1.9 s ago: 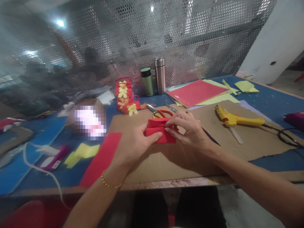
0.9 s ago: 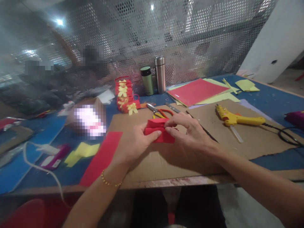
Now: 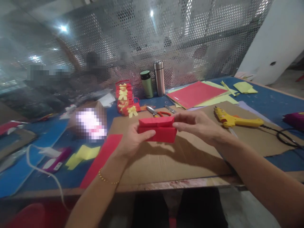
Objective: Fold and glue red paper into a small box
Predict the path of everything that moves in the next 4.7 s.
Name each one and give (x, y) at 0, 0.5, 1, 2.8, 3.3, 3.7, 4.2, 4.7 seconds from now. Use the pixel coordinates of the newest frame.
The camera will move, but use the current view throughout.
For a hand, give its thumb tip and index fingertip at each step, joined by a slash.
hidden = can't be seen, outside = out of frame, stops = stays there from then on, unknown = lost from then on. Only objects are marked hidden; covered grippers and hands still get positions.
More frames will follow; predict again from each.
folded red paper box: (158, 130) (166, 141) (167, 144) (157, 132) (158, 134) (156, 131) (155, 131) (158, 132)
left hand: (157, 131)/(158, 123) (168, 149)/(167, 139) (168, 151)/(167, 141) (158, 132)/(157, 125) (159, 132)/(158, 127) (157, 130)/(155, 124) (157, 129)/(155, 124) (158, 129)/(157, 125)
right hand: (170, 124)/(169, 125) (169, 144)/(170, 145) (170, 144)/(172, 147) (161, 134)/(158, 130) (162, 132)/(161, 132) (160, 130)/(161, 136) (160, 132)/(161, 136) (158, 136)/(161, 139)

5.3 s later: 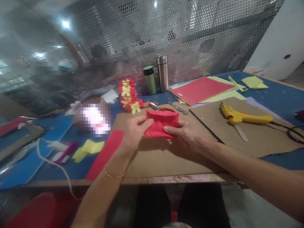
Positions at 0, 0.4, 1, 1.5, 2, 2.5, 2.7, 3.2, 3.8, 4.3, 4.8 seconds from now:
folded red paper box: (161, 125) (162, 124) (160, 128) (162, 130) (162, 130) (163, 127) (164, 127) (157, 124) (158, 124) (156, 124) (166, 131)
left hand: (156, 119)/(155, 121) (161, 124)/(159, 122) (162, 126)/(160, 121) (161, 124)/(161, 122) (158, 124)/(159, 121) (156, 121)/(156, 125) (158, 121)/(157, 124) (160, 123)/(158, 118) (159, 122)/(158, 118) (158, 122)/(157, 118) (165, 128)/(165, 126)
right hand: (162, 128)/(163, 130) (162, 127)/(163, 130) (160, 133)/(164, 137) (162, 128)/(162, 128) (162, 129)/(160, 125) (164, 126)/(164, 124) (165, 127)/(165, 125) (161, 128)/(163, 131) (159, 134)/(165, 136) (162, 130)/(166, 136) (165, 128)/(164, 124)

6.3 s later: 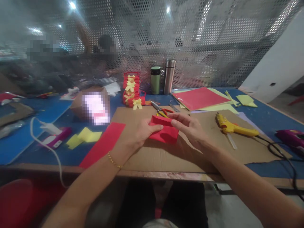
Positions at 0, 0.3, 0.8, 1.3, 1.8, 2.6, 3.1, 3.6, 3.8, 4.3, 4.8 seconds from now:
folded red paper box: (164, 130) (165, 131) (164, 132) (160, 131) (161, 130) (164, 135) (165, 139) (164, 138) (165, 137) (165, 137) (165, 142)
left hand: (165, 127)/(165, 124) (165, 129)/(165, 125) (161, 128)/(164, 126) (156, 126)/(162, 122) (156, 124)/(162, 117) (163, 129)/(167, 128) (164, 131)/(163, 138) (161, 128)/(159, 134) (163, 127)/(160, 133) (161, 126)/(156, 132) (167, 134)/(162, 140)
right hand: (171, 120)/(167, 119) (168, 123)/(167, 125) (171, 125)/(166, 128) (169, 129)/(162, 128) (170, 126)/(164, 127) (166, 129)/(168, 136) (165, 132)/(171, 140) (166, 131)/(173, 139) (167, 131)/(175, 139) (167, 130)/(175, 139) (165, 133)/(172, 142)

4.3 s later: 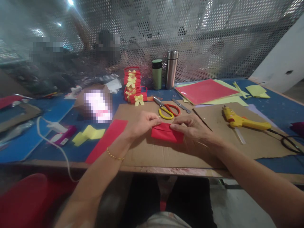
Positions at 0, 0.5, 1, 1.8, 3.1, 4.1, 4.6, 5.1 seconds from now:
left hand: (163, 121)/(158, 128) (170, 129)/(164, 135) (166, 127)/(162, 132) (168, 127)/(160, 134) (162, 121)/(161, 125) (166, 126)/(164, 129) (165, 126)/(163, 129) (167, 127)/(165, 130)
right hand: (169, 126)/(177, 134) (167, 129)/(175, 137) (165, 127)/(172, 134) (169, 126)/(173, 133) (173, 119)/(178, 127) (168, 122)/(176, 130) (171, 119)/(178, 130) (166, 124)/(173, 133)

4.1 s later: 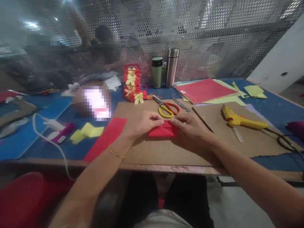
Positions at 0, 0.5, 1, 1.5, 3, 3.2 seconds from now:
right hand: (168, 120)/(175, 129) (171, 117)/(177, 129) (166, 123)/(172, 132) (170, 122)/(174, 130) (166, 124)/(169, 129) (166, 124)/(170, 128)

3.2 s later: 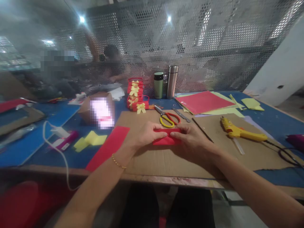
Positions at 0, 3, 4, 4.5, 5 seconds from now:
folded red paper box: (166, 137) (171, 141) (172, 138) (173, 137) (171, 143)
left hand: (168, 135)/(167, 138) (169, 134)/(168, 137) (166, 127)/(163, 133) (165, 125)/(162, 132) (173, 132)/(166, 140)

